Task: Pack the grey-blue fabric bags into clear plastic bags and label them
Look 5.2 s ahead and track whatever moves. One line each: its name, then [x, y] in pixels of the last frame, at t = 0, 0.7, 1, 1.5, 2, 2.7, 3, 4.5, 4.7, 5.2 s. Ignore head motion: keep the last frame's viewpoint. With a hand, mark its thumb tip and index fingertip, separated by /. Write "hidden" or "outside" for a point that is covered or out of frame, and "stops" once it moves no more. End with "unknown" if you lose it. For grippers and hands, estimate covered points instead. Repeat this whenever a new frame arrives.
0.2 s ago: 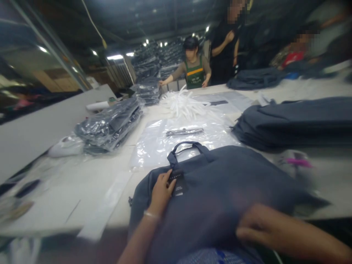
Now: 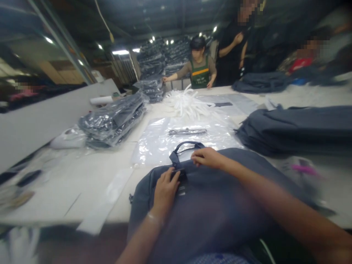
grey-blue fabric bag with handles and tag: [215, 199] [214, 202] [215, 203] [206, 201] [198, 201] [193, 195] [192, 196] [187, 209] [188, 208] [191, 204]
left hand: [178, 183]/[180, 174] [179, 193]/[188, 185] [177, 188]/[182, 182] [210, 214]/[207, 195] [212, 216]/[207, 194] [210, 214]/[210, 199] [203, 208]/[206, 196] outside [185, 212]/[190, 203] [188, 213]/[195, 196]
right hand: [194, 159]/[192, 162] [205, 193]/[202, 194] [199, 205]/[192, 197] [259, 242]/[256, 232] [251, 228]/[244, 222] [240, 231]/[229, 217] [228, 229]/[218, 210] [191, 255]/[174, 215] [187, 263]/[172, 227] [188, 149]/[188, 147]

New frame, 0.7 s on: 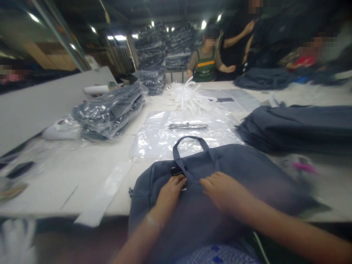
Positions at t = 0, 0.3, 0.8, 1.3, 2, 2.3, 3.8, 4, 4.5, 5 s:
grey-blue fabric bag with handles and tag: [215, 197] [214, 197] [206, 195] [198, 195] [193, 190] [193, 191] [187, 203] [188, 202] [191, 198] [188, 195]
left hand: [180, 187]/[188, 180] [178, 183]/[183, 177] [211, 208]/[207, 189] [212, 210]/[208, 189] [210, 208]/[210, 194] [204, 202]/[207, 190] outside [186, 206]/[191, 198] [188, 207]/[196, 191] [180, 193]/[189, 184]
right hand: [207, 188]/[203, 189] [199, 199]/[192, 191] [259, 235]/[255, 226] [251, 222]/[242, 215] [240, 225]/[228, 211] [230, 224]/[220, 204] [191, 246]/[174, 208] [187, 253]/[172, 220] [189, 144]/[189, 141] [193, 194]/[190, 193]

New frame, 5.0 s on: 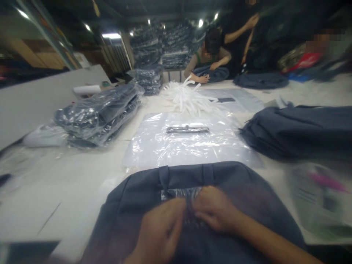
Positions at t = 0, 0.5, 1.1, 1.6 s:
grey-blue fabric bag with handles and tag: [190, 213] [197, 211] [199, 203] [198, 199]
left hand: [181, 215]/[191, 203] [184, 202]/[190, 199] [182, 158]/[180, 156] [181, 141]/[181, 143]
right hand: [196, 214]/[193, 211] [178, 177]/[172, 175] [176, 185]/[174, 191] [192, 149]/[192, 137]

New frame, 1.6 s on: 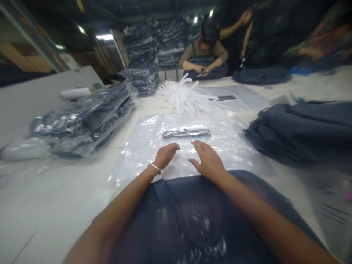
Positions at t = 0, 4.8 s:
grey-blue fabric bag with handles and tag: [201, 224] [189, 233]
clear plastic bag: [187, 142] [187, 210]
right hand: [191, 158]/[191, 144] [327, 241]/[305, 220]

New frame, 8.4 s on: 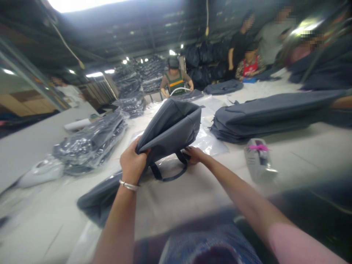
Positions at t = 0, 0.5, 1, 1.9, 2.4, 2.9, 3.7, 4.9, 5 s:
grey-blue fabric bag with handles and tag: [143, 156] [145, 157] [145, 159] [148, 160] [140, 154] [139, 152] [140, 157] [150, 172] [149, 173]
clear plastic bag: [113, 181] [114, 178] [113, 179] [118, 179] [106, 182] [107, 181] [109, 180] [137, 169] [139, 167]
left hand: [148, 148]/[144, 136] [149, 150]/[146, 138] [149, 150]/[147, 139] [153, 153]/[151, 140] [143, 149]/[141, 140] [144, 150]/[141, 141] [145, 152]/[142, 143] [157, 169]/[158, 152] [158, 174]/[159, 155]
right hand: [189, 160]/[182, 152] [185, 158]/[183, 154] [188, 158]/[188, 157] [183, 156]/[178, 155] [172, 140]/[177, 141] unknown

